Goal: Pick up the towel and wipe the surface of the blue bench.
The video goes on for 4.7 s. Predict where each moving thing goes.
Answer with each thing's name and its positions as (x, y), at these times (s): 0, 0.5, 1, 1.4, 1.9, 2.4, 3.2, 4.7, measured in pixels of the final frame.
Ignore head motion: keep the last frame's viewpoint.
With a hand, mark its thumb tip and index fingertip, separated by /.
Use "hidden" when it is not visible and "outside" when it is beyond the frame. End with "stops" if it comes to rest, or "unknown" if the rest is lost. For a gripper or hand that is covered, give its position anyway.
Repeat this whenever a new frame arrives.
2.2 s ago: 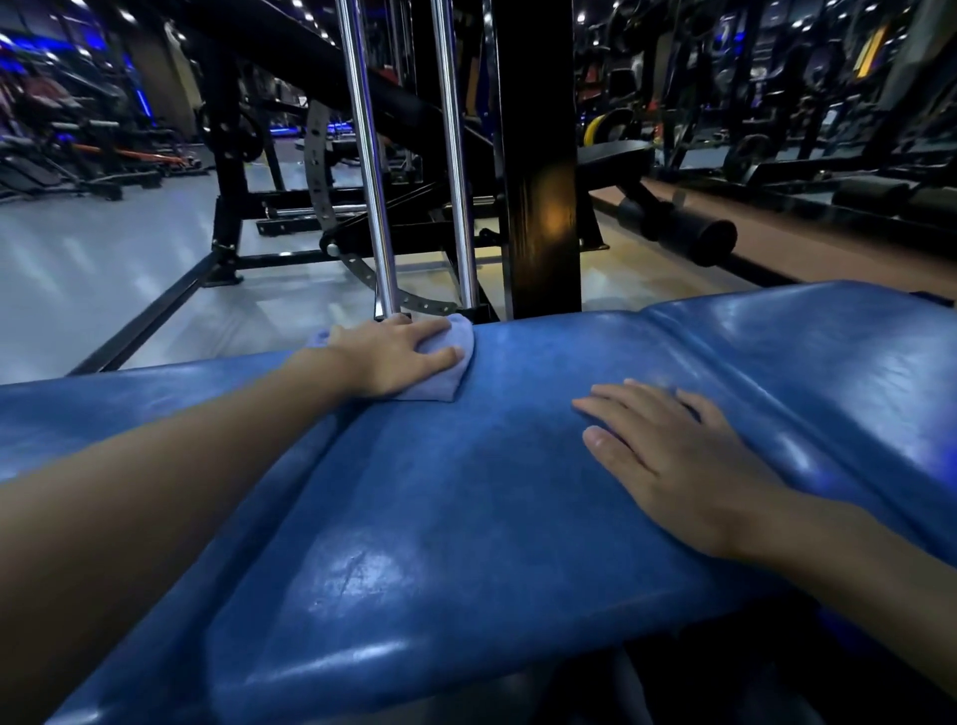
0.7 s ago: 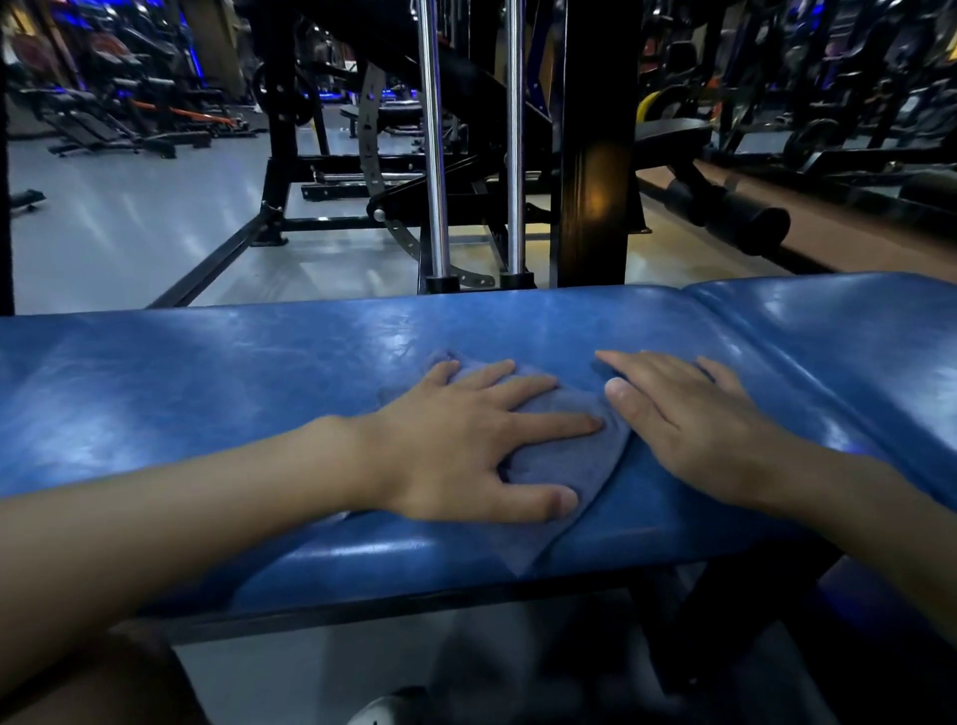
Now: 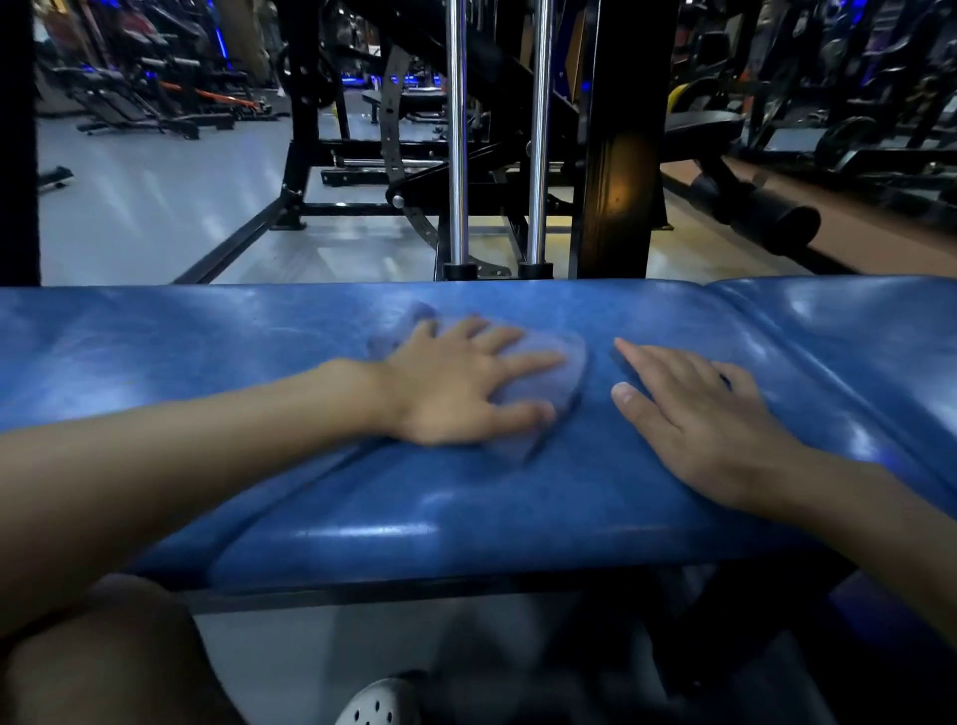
light purple towel: (508, 381) (470, 323) (522, 435) (447, 311) (501, 415) (413, 310) (452, 389) (377, 387)
left hand: (546, 408)/(556, 348) (502, 332)/(503, 297) (555, 475)/(582, 390) (477, 315)/(473, 287) (546, 449)/(562, 375) (443, 313)/(440, 283) (469, 403)/(504, 351) (389, 411)/(436, 354)
right hand: (622, 377)/(615, 339) (607, 409)/(587, 356) (604, 401)/(603, 344) (594, 423)/(578, 361) (594, 405)/(598, 344) (566, 428)/(558, 356) (520, 427)/(557, 357) (482, 426)/(511, 370)

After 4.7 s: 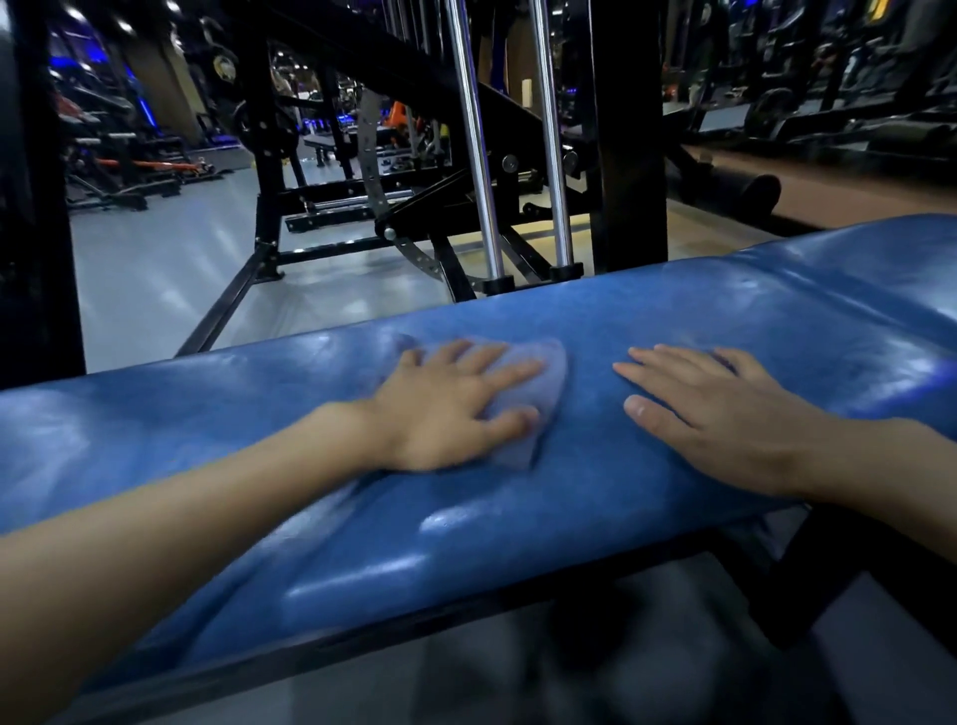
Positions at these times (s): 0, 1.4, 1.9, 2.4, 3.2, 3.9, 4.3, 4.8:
light purple towel: (501, 396) (435, 365) (455, 418) (373, 353) (405, 418) (415, 487) (325, 367) (352, 469)
left hand: (533, 412)/(538, 357) (455, 368)/(467, 329) (477, 438)/(497, 373) (393, 348)/(402, 320) (413, 430)/(451, 373) (436, 522)/(478, 431) (344, 364)/(354, 333) (367, 502)/(420, 417)
right hand: (640, 405)/(611, 359) (555, 429)/(559, 358) (560, 421)/(560, 354) (499, 427)/(511, 366) (494, 426)/(510, 365) (505, 425)/(513, 363) (433, 471)/(446, 402) (436, 454)/(453, 383)

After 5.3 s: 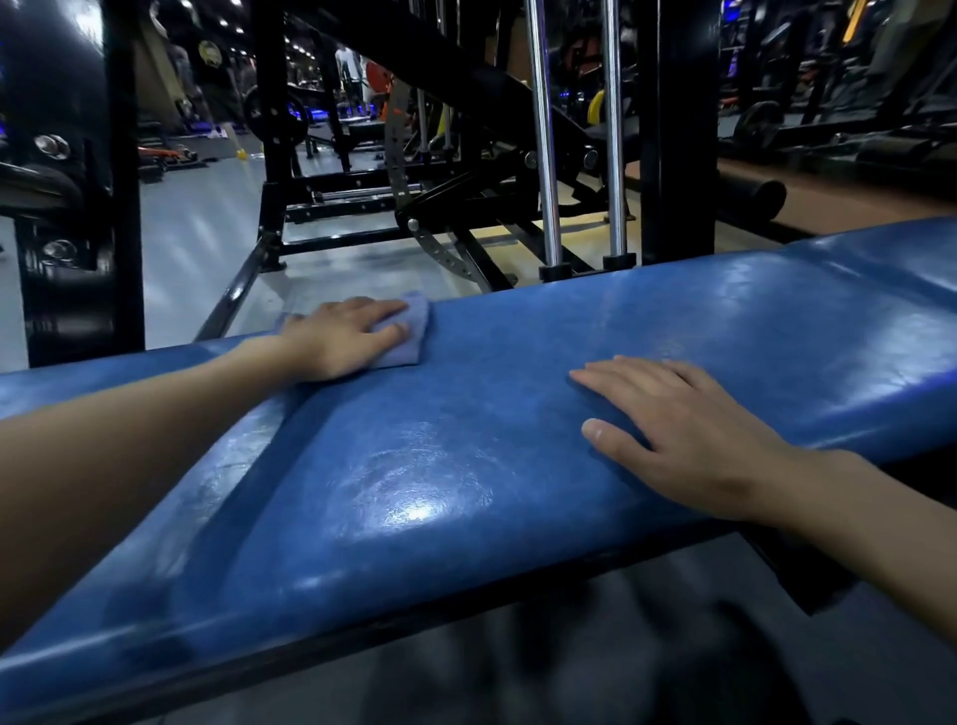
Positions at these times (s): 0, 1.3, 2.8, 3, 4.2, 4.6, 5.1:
light purple towel: (381, 332) (395, 380) (309, 366) (257, 350) (286, 427) (280, 435) (223, 405)
left hand: (412, 324)/(403, 302) (415, 382)/(432, 341) (327, 367)/(346, 332) (289, 341)/(297, 318) (295, 440)/(351, 383) (282, 444)/(337, 388) (226, 418)/(279, 368)
right hand: (594, 422)/(570, 368) (537, 432)/(532, 364) (465, 459)/(472, 383) (463, 455)/(473, 384) (411, 473)/(440, 397) (312, 492)/(379, 405) (320, 488)/(377, 407)

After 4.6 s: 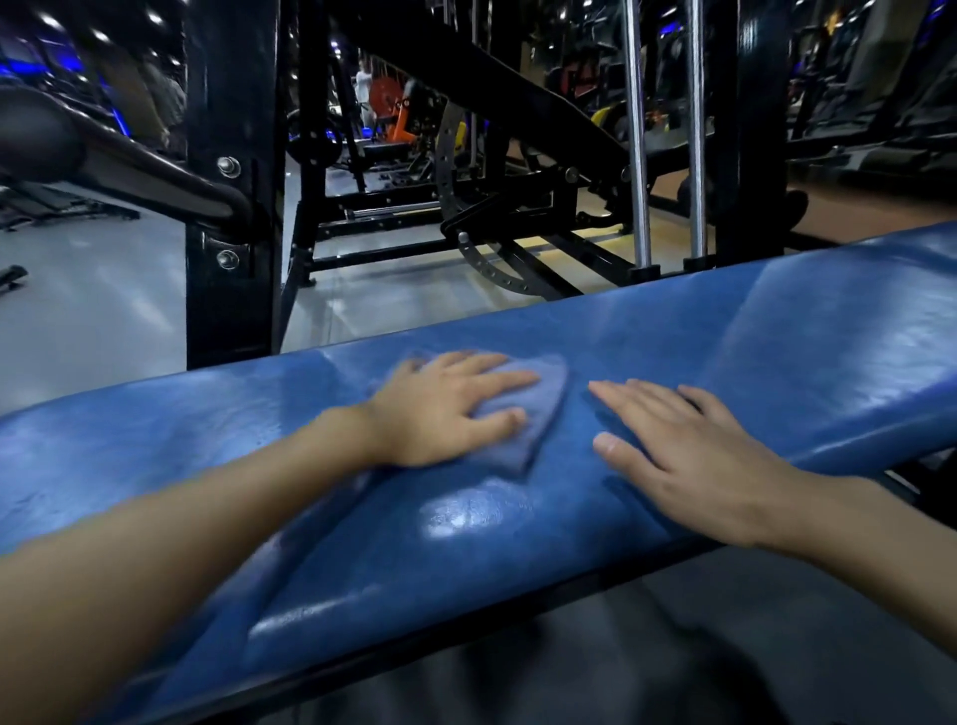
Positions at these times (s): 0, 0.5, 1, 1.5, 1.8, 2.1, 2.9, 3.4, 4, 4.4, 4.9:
light purple towel: (496, 410) (431, 388) (423, 395) (397, 407) (447, 476) (298, 373) (360, 435) (292, 421) (182, 399) (231, 465) (170, 438)
left hand: (519, 413)/(530, 370) (455, 395)/(460, 356) (439, 399)/(457, 361) (419, 420)/(440, 376) (465, 503)/(506, 434) (319, 370)/(328, 340) (366, 447)/(400, 392) (316, 434)/(346, 382) (203, 400)/(223, 370) (244, 486)/(300, 422) (162, 447)/(217, 400)
right hand: (606, 439)/(588, 380) (603, 438)/(583, 382) (549, 451)/(542, 391) (545, 457)/(539, 393) (502, 432)/(515, 377) (469, 454)/(484, 391) (411, 471)/(426, 405) (404, 480)/(418, 414) (322, 526)/(360, 445) (334, 514)/(364, 435) (214, 575)/(295, 464)

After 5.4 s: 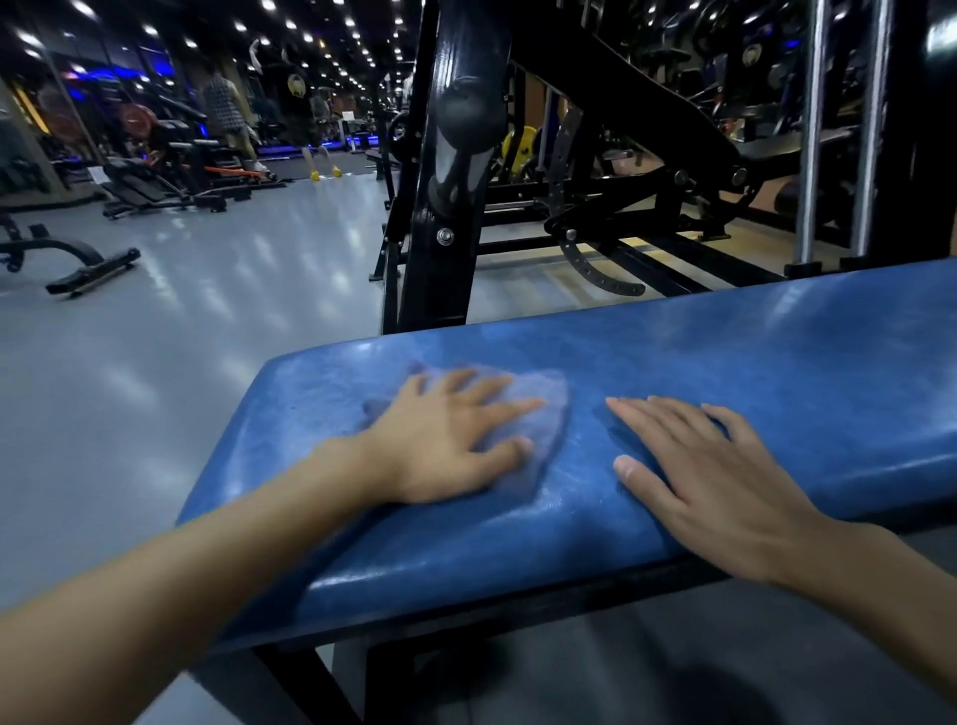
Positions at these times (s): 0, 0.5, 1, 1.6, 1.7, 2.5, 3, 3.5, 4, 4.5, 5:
light purple towel: (493, 428) (329, 407) (404, 537) (405, 542) (415, 540) (559, 528) (529, 520) (595, 509) (684, 493) (754, 477) (847, 455)
left hand: (522, 442)/(539, 394) (349, 405)/(361, 373) (420, 573)/(451, 479) (429, 623)/(450, 508) (435, 618)/(461, 505) (554, 605)/(567, 479) (436, 603)/(425, 445) (483, 521)/(473, 486) (547, 545)/(527, 471) (614, 541)/(588, 460) (658, 536)/(644, 447)
right hand: (629, 455)/(606, 395) (569, 483)/(536, 418) (558, 490)/(538, 420) (562, 487)/(545, 426) (563, 478)/(547, 421) (659, 508)/(649, 466) (506, 531)/(531, 482) (520, 522)/(555, 478) (589, 498)/(644, 461) (688, 473)/(748, 456) (783, 439)/(841, 426)

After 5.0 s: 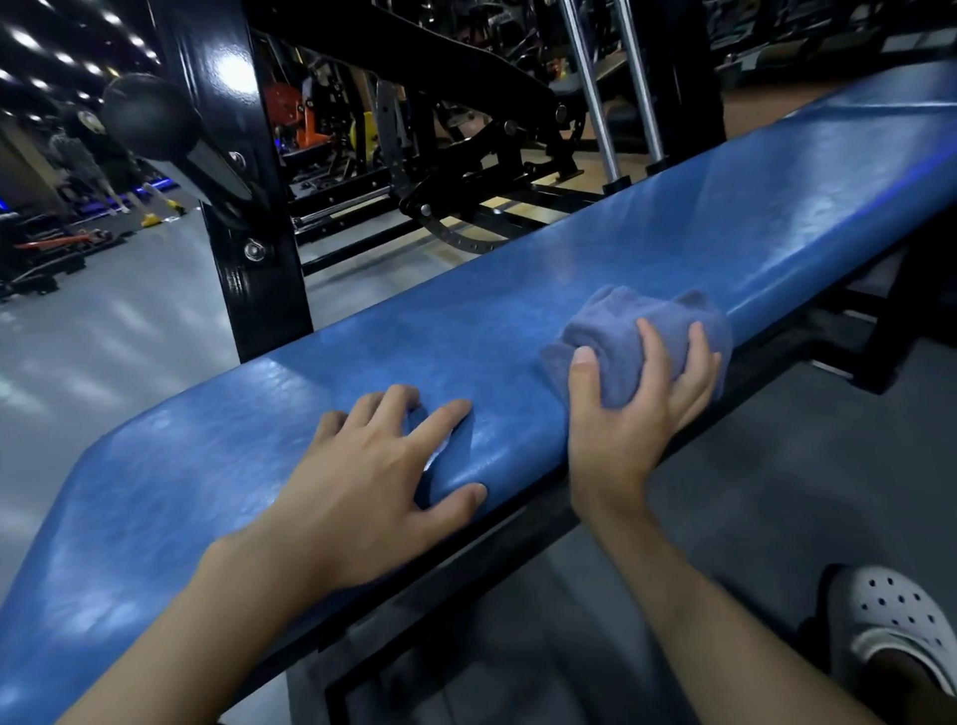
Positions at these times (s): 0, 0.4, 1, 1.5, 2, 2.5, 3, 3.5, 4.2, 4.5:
light purple towel: (634, 347) (663, 328) (699, 306) (730, 288) (738, 281) (762, 268) (786, 259) (826, 235) (839, 226) (871, 206)
left hand: (480, 483)/(467, 402) (511, 474)/(496, 377) (573, 441)/(543, 357) (608, 417)/(560, 364) (637, 394)/(605, 318) (689, 370)/(652, 292) (692, 366)/(629, 329) (735, 341)/(665, 315) (794, 304)/(736, 286) (822, 275)/(769, 246)
right hand: (579, 352)/(628, 322) (613, 329)/(654, 302) (657, 307)/(692, 287) (699, 286)/(724, 268) (700, 282)/(728, 260) (732, 266)/(748, 248) (765, 263)/(777, 246) (802, 235)/(809, 223) (810, 235)/(821, 218) (849, 206)/(855, 196)

